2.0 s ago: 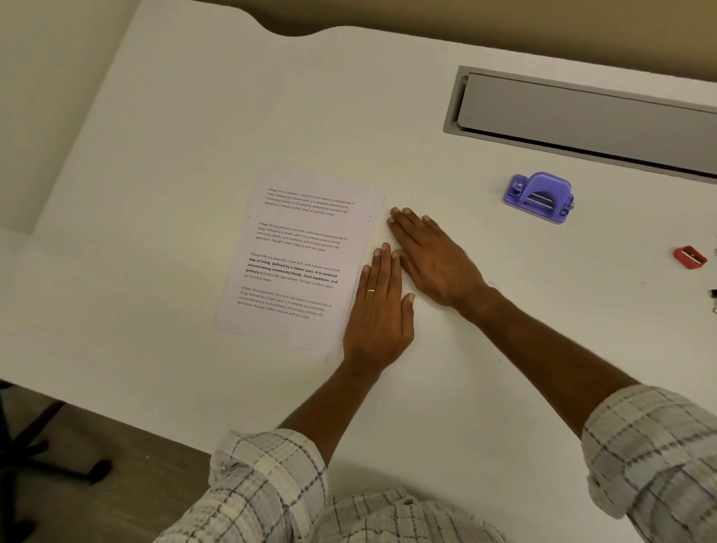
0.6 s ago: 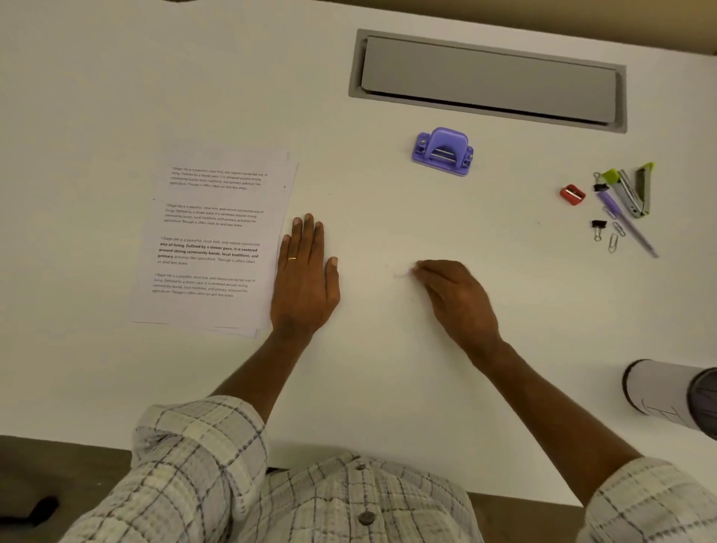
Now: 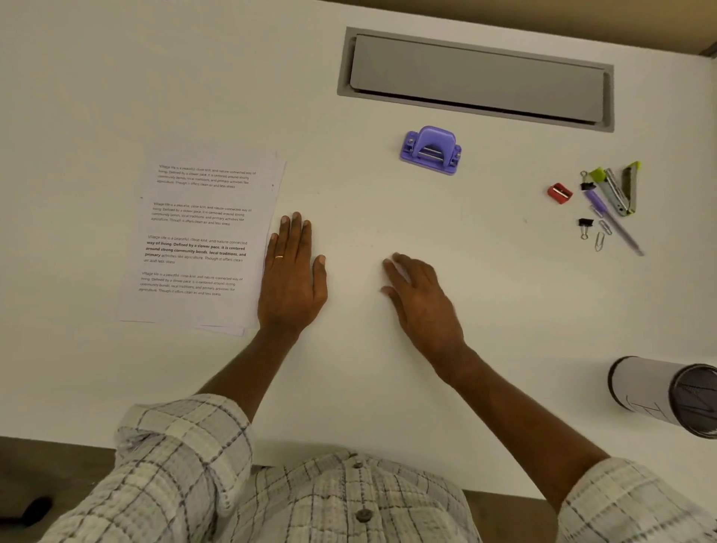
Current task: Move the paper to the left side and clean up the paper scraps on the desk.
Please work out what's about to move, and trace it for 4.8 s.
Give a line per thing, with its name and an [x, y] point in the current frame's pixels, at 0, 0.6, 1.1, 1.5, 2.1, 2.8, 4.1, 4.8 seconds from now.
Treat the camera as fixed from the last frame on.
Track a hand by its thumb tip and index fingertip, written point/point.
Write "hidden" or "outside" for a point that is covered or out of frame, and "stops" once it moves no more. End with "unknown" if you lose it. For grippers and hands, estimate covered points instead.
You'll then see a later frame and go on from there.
small paper scraps: [400, 270] [424, 274] [619, 327] outside hidden hidden hidden hidden
right hand: [391, 289]/[392, 264] [437, 280]/[423, 273] [638, 336]/[622, 317] outside [706, 408]/[693, 380] [369, 284]/[391, 246] [391, 261]/[413, 222] [415, 296]/[409, 275]

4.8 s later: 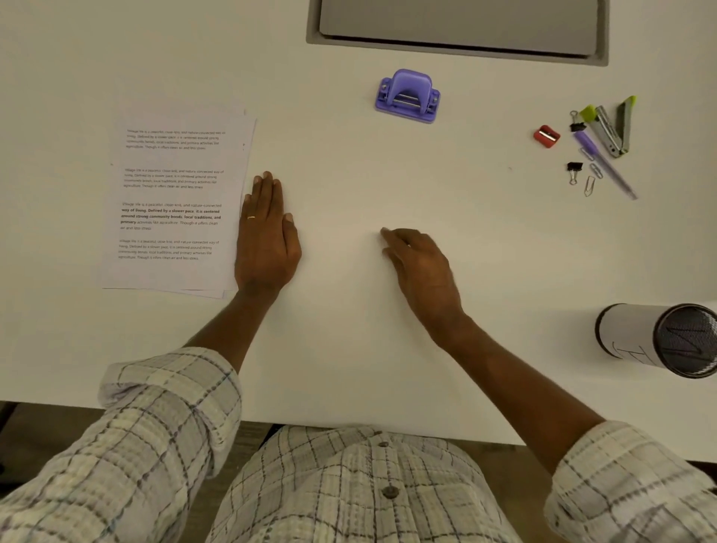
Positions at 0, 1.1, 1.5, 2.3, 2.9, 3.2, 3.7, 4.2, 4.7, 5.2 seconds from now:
small paper scraps: [384, 238] [378, 235] [383, 224] outside [695, 337] hidden hidden hidden hidden hidden
right hand: [391, 250]/[386, 230] [397, 246]/[386, 234] [400, 240]/[388, 230] outside [708, 334]/[711, 330] [705, 333]/[711, 327] [446, 317]/[452, 284] [381, 271]/[392, 235] [409, 227]/[403, 196] [377, 239]/[386, 186]

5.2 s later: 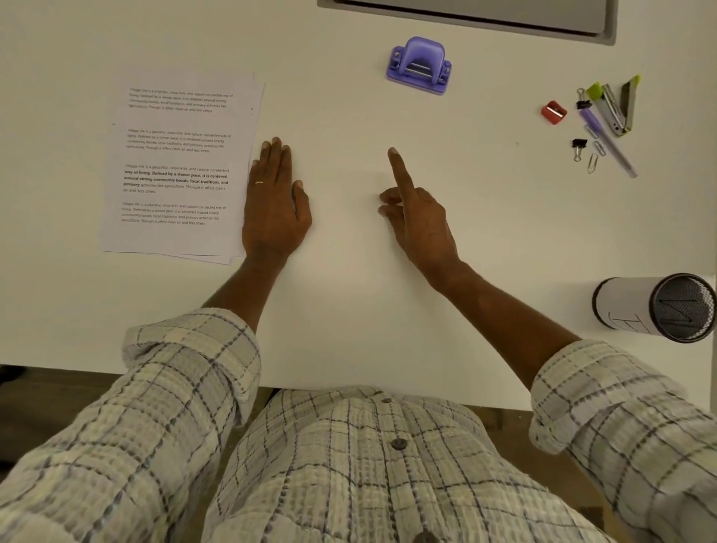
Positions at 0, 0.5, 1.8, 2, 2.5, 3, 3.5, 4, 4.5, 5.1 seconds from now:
small paper scraps: [383, 204] [448, 198] [703, 273] hidden hidden hidden hidden hidden hidden hidden
right hand: [387, 208]/[398, 152] [453, 194]/[467, 184] outside/[715, 269] [567, 285]/[555, 265] [374, 240]/[398, 200] [389, 231]/[401, 195] [398, 212]/[407, 183] [398, 213]/[403, 200] [392, 200]/[395, 205] [382, 200]/[388, 196]

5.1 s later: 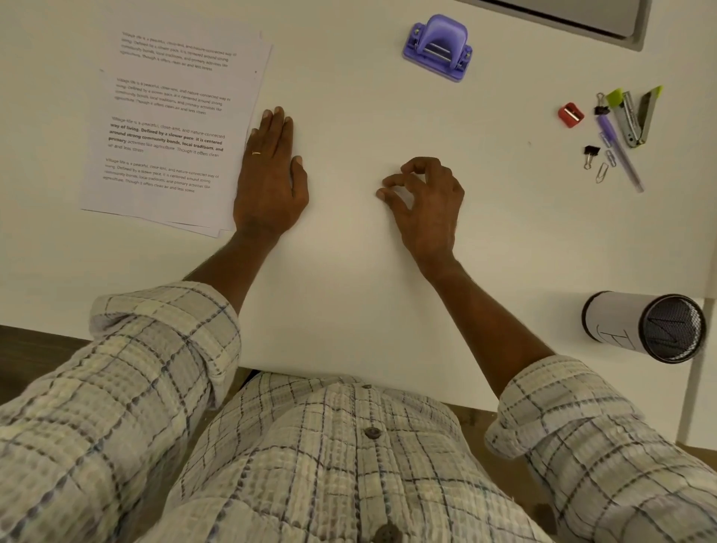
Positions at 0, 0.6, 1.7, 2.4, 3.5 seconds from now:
small paper scraps: [381, 189] [429, 182] [697, 322] hidden hidden
right hand: [384, 187]/[391, 183] [439, 192]/[432, 191] [707, 320]/[715, 325] [435, 219]/[436, 214] [562, 246]/[574, 248]

